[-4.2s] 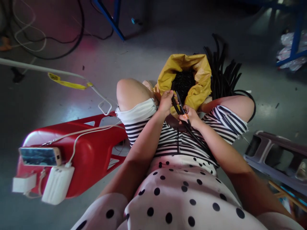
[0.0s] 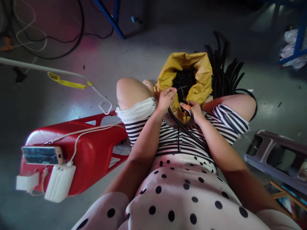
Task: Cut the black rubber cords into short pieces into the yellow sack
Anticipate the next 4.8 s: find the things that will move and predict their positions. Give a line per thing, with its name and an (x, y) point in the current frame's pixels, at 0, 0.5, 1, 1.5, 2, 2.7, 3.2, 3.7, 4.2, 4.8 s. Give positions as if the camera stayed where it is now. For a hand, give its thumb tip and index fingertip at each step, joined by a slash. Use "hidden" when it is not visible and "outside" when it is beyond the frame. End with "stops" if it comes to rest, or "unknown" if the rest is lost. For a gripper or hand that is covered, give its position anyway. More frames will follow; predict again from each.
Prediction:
orange and black scissors: (186, 104) (187, 104) (186, 106) (183, 108) (184, 108) (186, 107) (186, 107) (186, 107) (184, 109) (184, 111)
left hand: (179, 88)/(175, 91) (180, 92)/(178, 94) (177, 95)/(175, 97) (165, 88)/(165, 91) (174, 88)/(172, 89) (180, 92)/(177, 93) (179, 93)/(177, 94) (178, 94)/(177, 96) (174, 96)/(173, 98) (169, 86)/(167, 90)
right hand: (177, 103)/(188, 108) (178, 102)/(187, 108) (176, 103)/(186, 109) (171, 114)/(180, 112) (175, 109)/(186, 110) (177, 106)/(187, 109) (178, 105)/(187, 109) (177, 104)/(187, 111) (172, 105)/(183, 110) (173, 120)/(182, 115)

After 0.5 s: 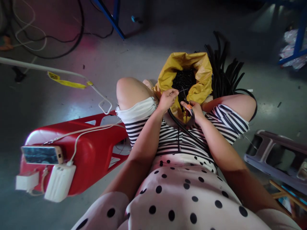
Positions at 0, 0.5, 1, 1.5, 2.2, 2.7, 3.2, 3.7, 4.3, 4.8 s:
orange and black scissors: (188, 104) (186, 106) (183, 108) (185, 108) (186, 107) (186, 107) (186, 107) (184, 108) (184, 111) (188, 105)
left hand: (180, 92)/(178, 93) (177, 94)/(175, 97) (165, 88)/(165, 91) (175, 88)/(172, 89) (180, 91)/(177, 92) (179, 92)/(177, 94) (178, 94)/(177, 96) (174, 96)/(173, 98) (169, 86)/(167, 90) (176, 88)/(174, 90)
right hand: (178, 102)/(187, 108) (176, 103)/(186, 109) (171, 114)/(180, 112) (175, 109)/(186, 110) (177, 105)/(187, 109) (178, 104)/(187, 109) (177, 104)/(187, 110) (173, 105)/(183, 110) (173, 119)/(182, 115) (179, 105)/(189, 109)

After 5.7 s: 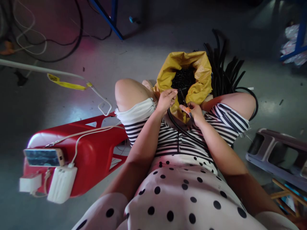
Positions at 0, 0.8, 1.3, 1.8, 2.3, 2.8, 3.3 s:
orange and black scissors: (187, 107) (183, 108) (182, 108) (184, 115) (191, 104) (187, 106) (189, 104)
left hand: (179, 91)/(176, 94) (173, 94)/(172, 97) (162, 85)/(161, 90) (169, 84)/(167, 86) (176, 86)/(174, 87) (181, 86)/(177, 89) (181, 88)/(176, 90)
right hand: (177, 105)/(189, 109) (172, 103)/(182, 109) (167, 115)/(176, 113) (171, 124)/(182, 120) (181, 103)/(192, 106) stops

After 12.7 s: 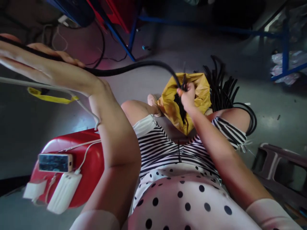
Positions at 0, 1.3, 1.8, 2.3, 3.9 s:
orange and black scissors: (184, 86) (209, 122) (206, 118) (203, 114) (206, 113)
long black ribbed rubber cord: (120, 70) (232, 97) (189, 99) hidden (183, 107)
right hand: (178, 89)/(182, 87) (202, 112)/(202, 115) (203, 110)/(207, 112) (196, 115)/(200, 117) (197, 113)/(201, 113)

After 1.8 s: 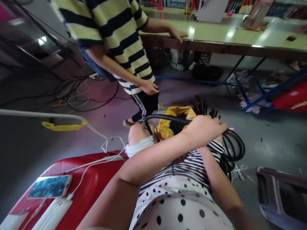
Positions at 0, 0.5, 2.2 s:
long black ribbed rubber cord: (177, 119) hidden (174, 126)
right hand: (190, 130)/(192, 131) (185, 134)/(189, 138) (186, 134)/(190, 135)

